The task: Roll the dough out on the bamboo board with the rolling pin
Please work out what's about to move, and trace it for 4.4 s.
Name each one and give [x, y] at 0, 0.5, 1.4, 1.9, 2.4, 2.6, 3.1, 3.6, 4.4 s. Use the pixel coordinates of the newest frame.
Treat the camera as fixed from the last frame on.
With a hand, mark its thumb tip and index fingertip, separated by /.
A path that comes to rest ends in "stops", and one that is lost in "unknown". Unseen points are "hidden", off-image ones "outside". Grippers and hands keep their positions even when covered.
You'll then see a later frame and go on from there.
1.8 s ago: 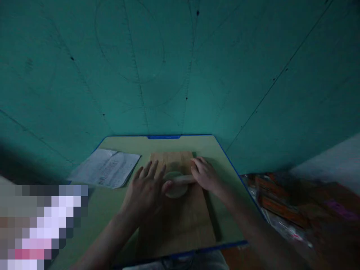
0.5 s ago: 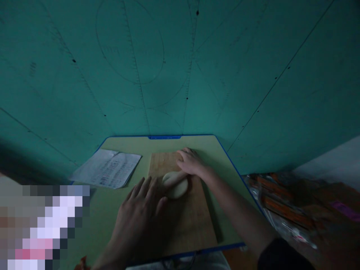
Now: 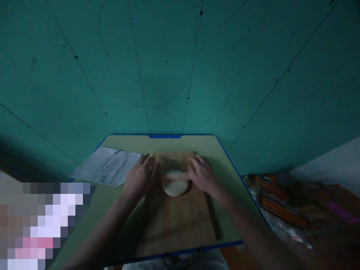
wooden rolling pin: [172, 176] [174, 175] [172, 189] [166, 174] [168, 173] [167, 179] [178, 184] [176, 174] [174, 187]
right hand: [191, 167]/[188, 159] [191, 166]/[188, 158] [187, 168]/[187, 163] [174, 156]/[175, 152] [177, 174]/[179, 162] [179, 189]/[178, 173] [195, 186]/[192, 174] [185, 161]/[185, 158] [182, 188]/[182, 172]

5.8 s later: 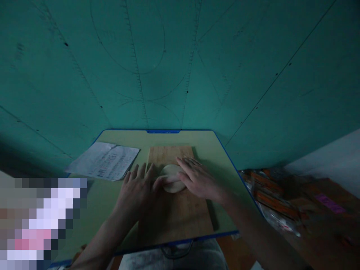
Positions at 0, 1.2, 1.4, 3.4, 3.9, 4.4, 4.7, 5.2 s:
wooden rolling pin: [169, 179] [173, 179] [174, 186] [164, 181] [167, 181] [174, 182] [179, 181] [170, 184]
right hand: [177, 174]/[175, 160] [189, 176]/[188, 164] [187, 190]/[187, 173] [177, 173]/[178, 170] [180, 171]/[177, 167] [177, 156]/[176, 156] [168, 153]/[163, 152] [150, 158]/[148, 158]

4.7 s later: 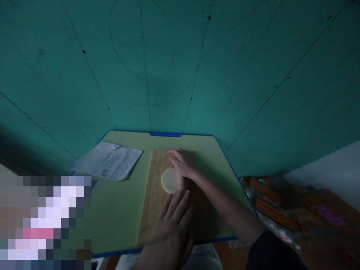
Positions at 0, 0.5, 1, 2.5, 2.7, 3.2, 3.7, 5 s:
wooden rolling pin: [181, 184] [171, 187] [175, 186] [172, 187] [171, 185] [168, 169] [173, 186] [167, 196]
left hand: [182, 228]/[195, 206] [173, 234]/[184, 216] [186, 235]/[194, 214] [155, 216]/[170, 191] [157, 188]/[155, 176] [152, 154]/[153, 156] [158, 170]/[157, 162] [154, 210]/[153, 189]
right hand: [170, 156]/[165, 155] [152, 160]/[150, 159] [156, 162]/[152, 157] [179, 165]/[177, 157] [185, 174]/[184, 163] [183, 162]/[183, 157] [185, 208]/[183, 184] [181, 190]/[182, 175]

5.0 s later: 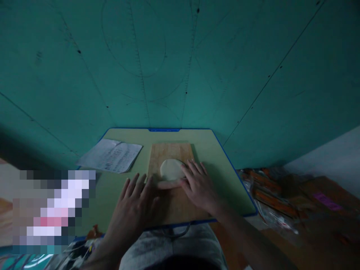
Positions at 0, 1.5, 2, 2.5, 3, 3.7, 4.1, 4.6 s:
wooden rolling pin: [166, 184] [176, 170] [175, 174] [174, 174] [170, 172] [175, 167] [172, 162] [171, 173]
left hand: [155, 196]/[154, 178] [169, 152]/[164, 146] [166, 164]/[163, 157] [165, 197]/[166, 175] [160, 197]/[166, 178] [162, 161]/[159, 153] [158, 146]/[155, 147] [157, 162]/[156, 159]
right hand: [180, 179]/[181, 165] [192, 159]/[189, 157] [192, 167]/[188, 164] [183, 151]/[181, 147] [168, 147]/[168, 144] [190, 154]/[186, 144] [189, 149]/[186, 145] [188, 169]/[183, 159]

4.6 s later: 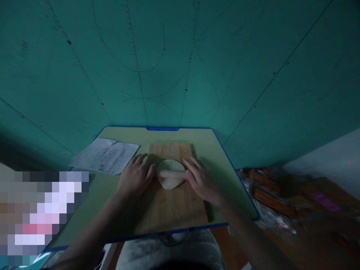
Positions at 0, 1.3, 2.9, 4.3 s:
left hand: [154, 163]/[154, 160] [155, 179]/[153, 169] unknown
right hand: [188, 170]/[182, 159] [184, 168]/[179, 159] [184, 163]/[180, 152] [187, 170]/[184, 156]

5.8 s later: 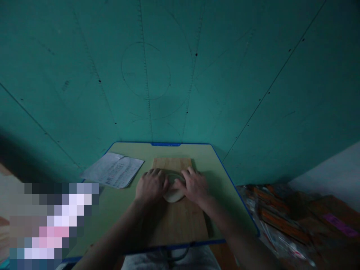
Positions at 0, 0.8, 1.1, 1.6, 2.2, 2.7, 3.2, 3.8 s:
wooden rolling pin: [173, 186] [173, 174] [173, 177] [172, 181] [173, 185] [173, 191] [173, 189] [172, 180]
left hand: [167, 177]/[164, 179] [163, 158]/[161, 162] [162, 163]/[160, 164] [162, 175]/[160, 175] [162, 179]/[158, 183] [164, 191]/[159, 192] [168, 191]/[161, 187] [164, 175]/[166, 171]
right hand: [176, 179]/[182, 177] [181, 159]/[181, 163] [181, 164]/[181, 167] [182, 172]/[183, 178] [183, 178]/[184, 181] [181, 193]/[183, 182] [179, 191]/[183, 175] [178, 170]/[179, 167]

